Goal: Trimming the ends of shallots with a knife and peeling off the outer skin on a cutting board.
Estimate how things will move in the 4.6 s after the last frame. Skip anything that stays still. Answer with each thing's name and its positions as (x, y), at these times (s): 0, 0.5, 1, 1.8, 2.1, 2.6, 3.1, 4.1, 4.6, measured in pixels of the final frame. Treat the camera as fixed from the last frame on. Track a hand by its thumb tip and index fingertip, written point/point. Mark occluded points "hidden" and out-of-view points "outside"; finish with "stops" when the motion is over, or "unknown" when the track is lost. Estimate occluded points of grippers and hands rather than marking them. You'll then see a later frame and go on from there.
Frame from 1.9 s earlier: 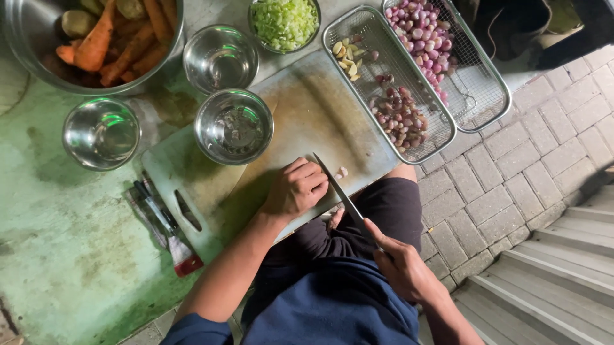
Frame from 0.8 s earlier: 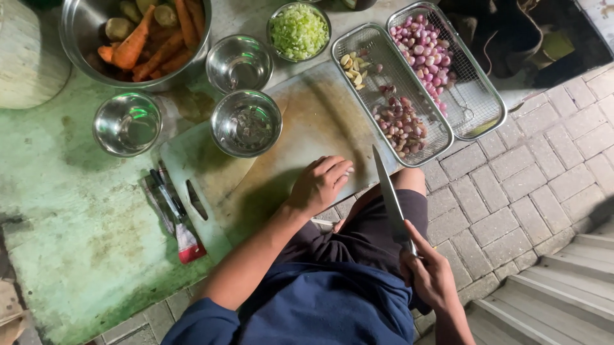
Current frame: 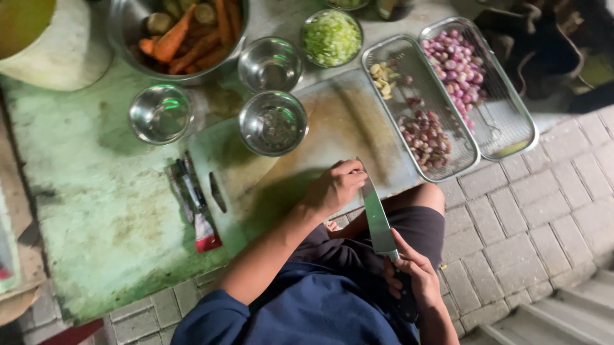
large kitchen knife with black handle: (379, 226) (340, 186) (342, 171) (430, 227) (427, 225) (417, 222) (414, 223) (405, 213) (404, 218)
left hand: (364, 180)/(360, 184) (281, 127)/(284, 118) (284, 127)/(280, 113) (408, 102)/(414, 110) (406, 102)/(416, 107) (417, 94)/(417, 105) (377, 141)/(370, 157) (362, 152)/(358, 158) (352, 142)/(352, 140)
right hand: (396, 262)/(394, 228) (360, 224)/(354, 188) (363, 209)/(348, 189) (422, 268)/(430, 241) (424, 266)/(429, 238) (418, 265)/(422, 236) (415, 263)/(420, 236) (409, 253)/(413, 223) (409, 255)/(412, 227)

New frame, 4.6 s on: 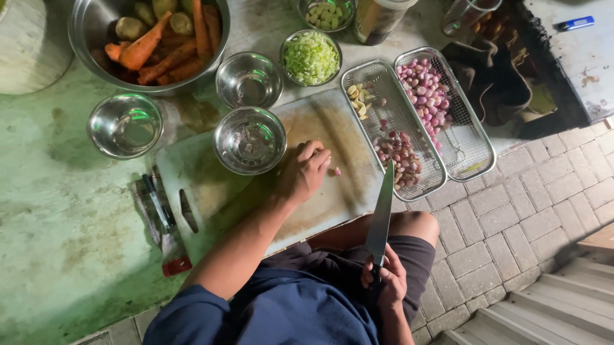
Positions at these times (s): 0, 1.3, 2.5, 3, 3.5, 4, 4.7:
large kitchen knife with black handle: (378, 233) (363, 237) (360, 249) (357, 248) (367, 246) (375, 255) (472, 302)
small brown shallot scrap: hidden (326, 168) (324, 153) (324, 153) (326, 155) hidden hidden
left hand: (328, 158)/(329, 156) (322, 164)/(323, 167) (324, 194)/(326, 191) (321, 191)/(325, 196) (323, 157)/(323, 159) (327, 157)/(324, 160) (421, 192)/(418, 200)
right hand: (383, 270)/(385, 242) (367, 271)/(378, 243) (368, 284)/(374, 251) (367, 288)/(373, 256) (375, 284)/(381, 255) (379, 284)/(386, 256) (452, 342)/(465, 325)

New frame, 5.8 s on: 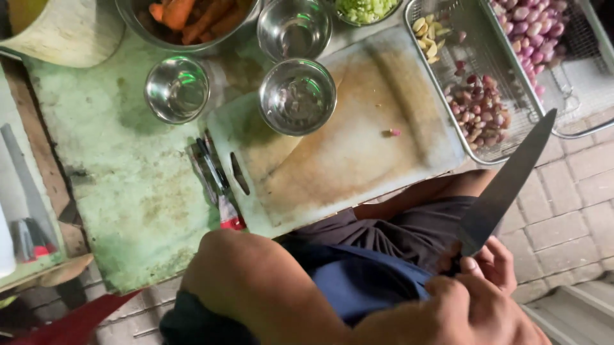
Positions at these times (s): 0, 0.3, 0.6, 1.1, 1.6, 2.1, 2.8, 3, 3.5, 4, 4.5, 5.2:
large kitchen knife with black handle: (491, 206) (478, 219) (430, 213) (419, 194) (406, 193) (403, 191) (399, 211) (399, 211) (397, 206) (399, 214) (397, 205) (396, 215)
small pink shallot: (392, 132) (389, 130) (386, 127) (383, 131) (375, 136) (381, 130) (380, 132) stops
left hand: (479, 270)/(487, 247) (382, 136)/(368, 154) (383, 132)/(387, 129) (385, 124)/(382, 129) (376, 132)/(374, 131) (382, 123)/(381, 128) (386, 123)/(386, 124) (382, 120)/(385, 124) (383, 120)/(383, 123) (385, 124)/(386, 125) stops
right hand: (471, 259)/(484, 240) (462, 262)/(476, 239) (434, 258)/(442, 229) (425, 240)/(431, 212) (415, 237)/(417, 209) (415, 240)/(416, 208) (416, 262)/(414, 228) (419, 263)/(415, 228) (416, 258)/(413, 220) (419, 267)/(414, 231) (416, 259)/(413, 223) (417, 270)/(412, 233)

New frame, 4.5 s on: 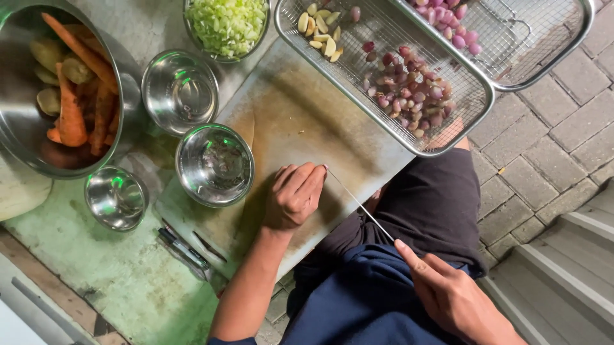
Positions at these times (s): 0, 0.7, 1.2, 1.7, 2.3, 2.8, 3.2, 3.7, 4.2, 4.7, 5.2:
large kitchen knife with black handle: (378, 225) (383, 232) (378, 224) (360, 204) (390, 232) (371, 219) (361, 208) (379, 225) (365, 215) (374, 222) (368, 218)
right hand: (416, 278)/(399, 243) (422, 287)/(404, 248) (415, 276)/(397, 242) (397, 251)/(380, 217) (430, 289)/(410, 251) (410, 271)/(392, 236) (399, 258)/(381, 221) (419, 279)/(400, 243) (405, 266)/(387, 231) (412, 273)/(394, 237) (407, 270)/(390, 234)

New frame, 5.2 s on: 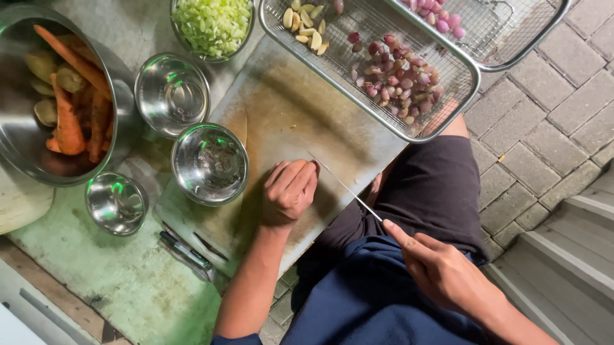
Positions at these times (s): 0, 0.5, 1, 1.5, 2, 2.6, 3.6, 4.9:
large kitchen knife with black handle: (366, 207) (339, 184) (380, 223) (365, 210) (325, 172) (374, 210) (372, 216) (376, 218)
right hand: (408, 256)/(389, 221) (383, 227)/(359, 195) (423, 277)/(402, 240) (404, 258)/(386, 225) (367, 213)/(343, 184) (414, 263)/(397, 226) (412, 269)/(392, 231) (416, 270)/(397, 231)

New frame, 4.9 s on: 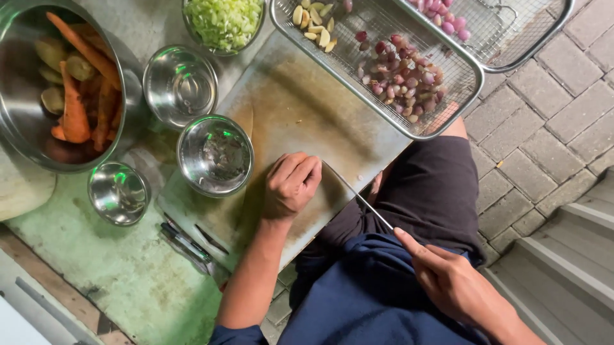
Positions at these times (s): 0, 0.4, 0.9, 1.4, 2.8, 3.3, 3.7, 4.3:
large kitchen knife with black handle: (378, 215) (368, 205) (346, 186) (380, 206) (384, 199) (328, 191) (286, 185) (326, 186)
small pink shallot: (319, 161) (317, 162) (317, 161) (319, 163) (309, 170) hidden hidden hidden
left hand: (308, 155)/(313, 166) (306, 158)/(313, 166) (309, 158)/(314, 163) (306, 158)/(312, 168) (303, 166)/(307, 171) (196, 176)/(197, 171) (194, 180)/(188, 177) (212, 162)/(220, 162)
right hand: (417, 267)/(398, 228) (407, 256)/(389, 219) (385, 228)/(364, 195) (423, 262)/(400, 221) (422, 247)/(405, 223) (372, 226)/(348, 211) (325, 215)/(297, 201) (366, 227)/(346, 208)

